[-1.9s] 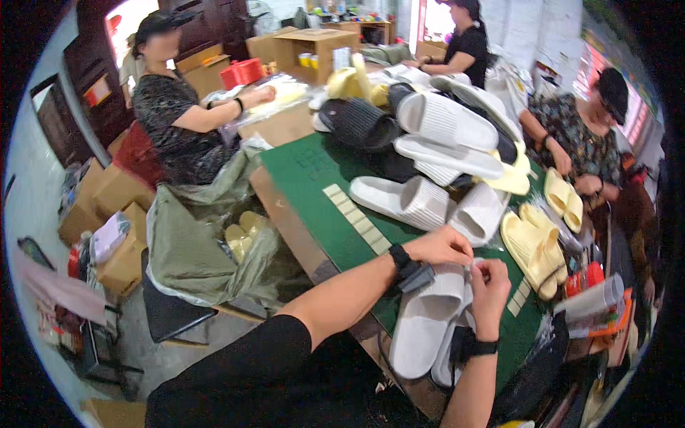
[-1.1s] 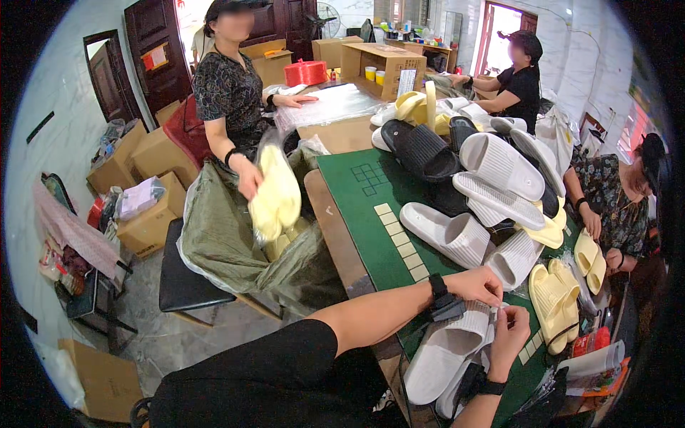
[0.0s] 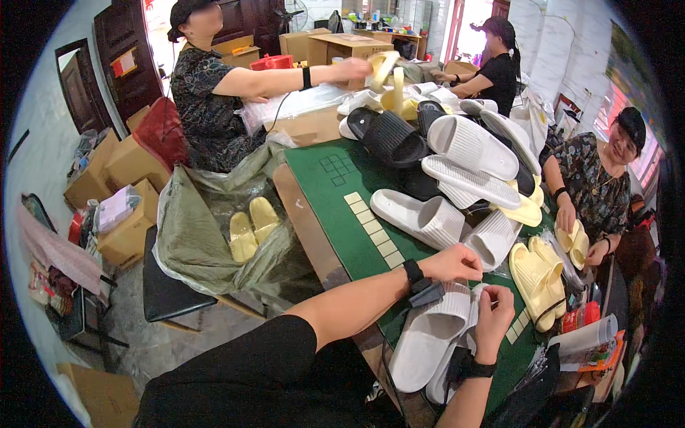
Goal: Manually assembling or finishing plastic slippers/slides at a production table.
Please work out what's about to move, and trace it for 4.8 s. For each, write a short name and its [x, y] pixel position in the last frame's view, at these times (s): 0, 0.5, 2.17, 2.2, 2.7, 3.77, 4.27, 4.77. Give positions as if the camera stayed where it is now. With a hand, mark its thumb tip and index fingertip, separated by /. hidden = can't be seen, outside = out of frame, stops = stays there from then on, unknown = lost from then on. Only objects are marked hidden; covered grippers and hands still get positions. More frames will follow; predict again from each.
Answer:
white ribbed slipper: [430, 335] [430, 335] [405, 369] [405, 370] [421, 332] [336, 208] stops
white ribbed slipper: [446, 369] [446, 369] [466, 353] [467, 354] [376, 171] stops
left hand: [478, 279]/[479, 278] [471, 278]/[472, 277] [455, 346]/[488, 320] [450, 352]/[484, 327] [462, 325]/[485, 291] [250, 421]/[315, 417] unknown
right hand: [485, 295]/[488, 294] [482, 294]/[484, 292] [503, 389]/[495, 383] [509, 389]/[501, 383] outside unknown

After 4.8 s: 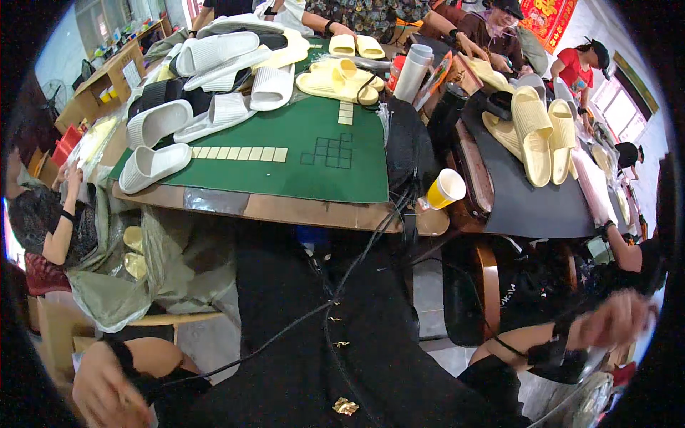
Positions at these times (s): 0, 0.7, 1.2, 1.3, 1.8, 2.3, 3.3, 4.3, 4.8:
yellow ribbed slipper: [532, 134] [527, 128] [556, 105] [551, 91] [248, 122] [276, 150] [262, 167] [276, 189] [268, 175]
yellow ribbed slipper: [562, 139] [560, 122] [588, 94] [591, 73] [319, 75] [314, 129] [303, 152] [311, 158] [309, 156]
thin plastic loop tie: hidden hidden hidden hidden hidden hidden hidden [366, 124] [344, 193]
right hand: [635, 329]/[629, 321] [564, 138]/[555, 134] [594, 129]/[584, 113] [611, 127]/[596, 102] [354, 86]/[313, 89] [347, 117]/[346, 111] [325, 144]/[330, 120] [371, 120]/[366, 125] [372, 180]/[373, 190]

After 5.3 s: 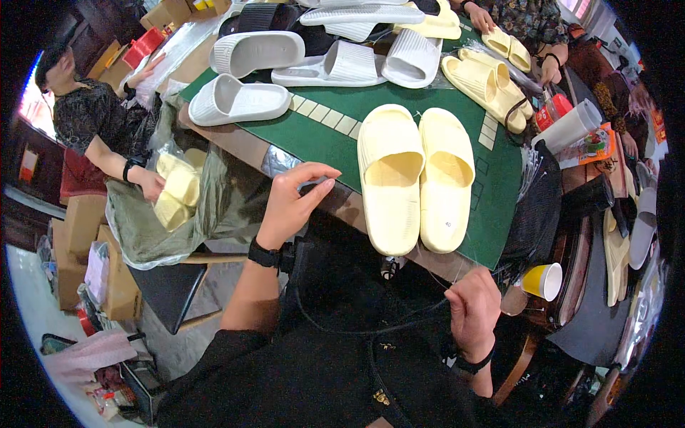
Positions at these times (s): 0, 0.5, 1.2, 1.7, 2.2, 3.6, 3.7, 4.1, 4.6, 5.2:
thin plastic loop tie: [455, 267] [489, 225] [411, 269] [490, 225] [423, 248] [420, 122] [420, 112] stops
left hand: [329, 182]/[334, 173] [333, 183]/[337, 175] [327, 189]/[332, 180] [327, 190]/[332, 182] [322, 191]/[326, 183] [385, 123]/[372, 116] [383, 123]/[372, 116] [384, 100]/[374, 100] [389, 122]/[372, 120] [407, 114]/[402, 109]
right hand: [441, 293]/[457, 291] [445, 279]/[453, 280] [414, 282]/[421, 284] [443, 280]/[449, 281] [425, 259]/[430, 260] [414, 175]/[424, 174] [415, 173]/[425, 173] [414, 173]/[425, 172] [410, 174]/[425, 169] [408, 174]/[424, 168]

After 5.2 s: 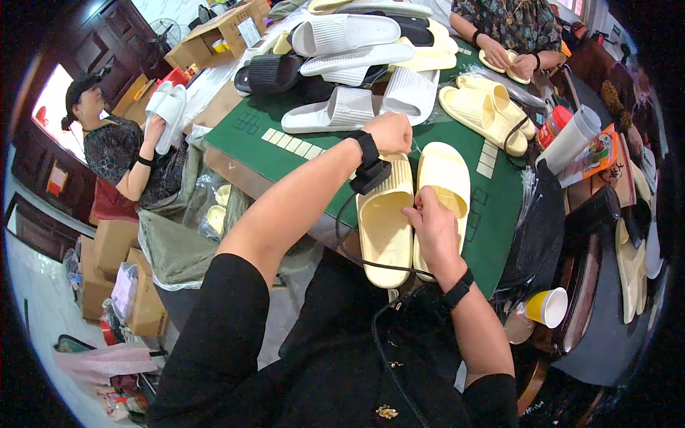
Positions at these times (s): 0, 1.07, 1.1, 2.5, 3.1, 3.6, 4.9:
left hand: [407, 151]/[403, 146] [411, 147]/[409, 145] [410, 147]/[408, 145] [394, 140]/[396, 140] [406, 151]/[406, 149] stops
right hand: [405, 210]/[420, 204] [404, 211]/[415, 203] [404, 211]/[415, 203] [418, 148]/[421, 151] [419, 150]/[424, 152] [427, 144]/[432, 148] [412, 152]/[418, 154]

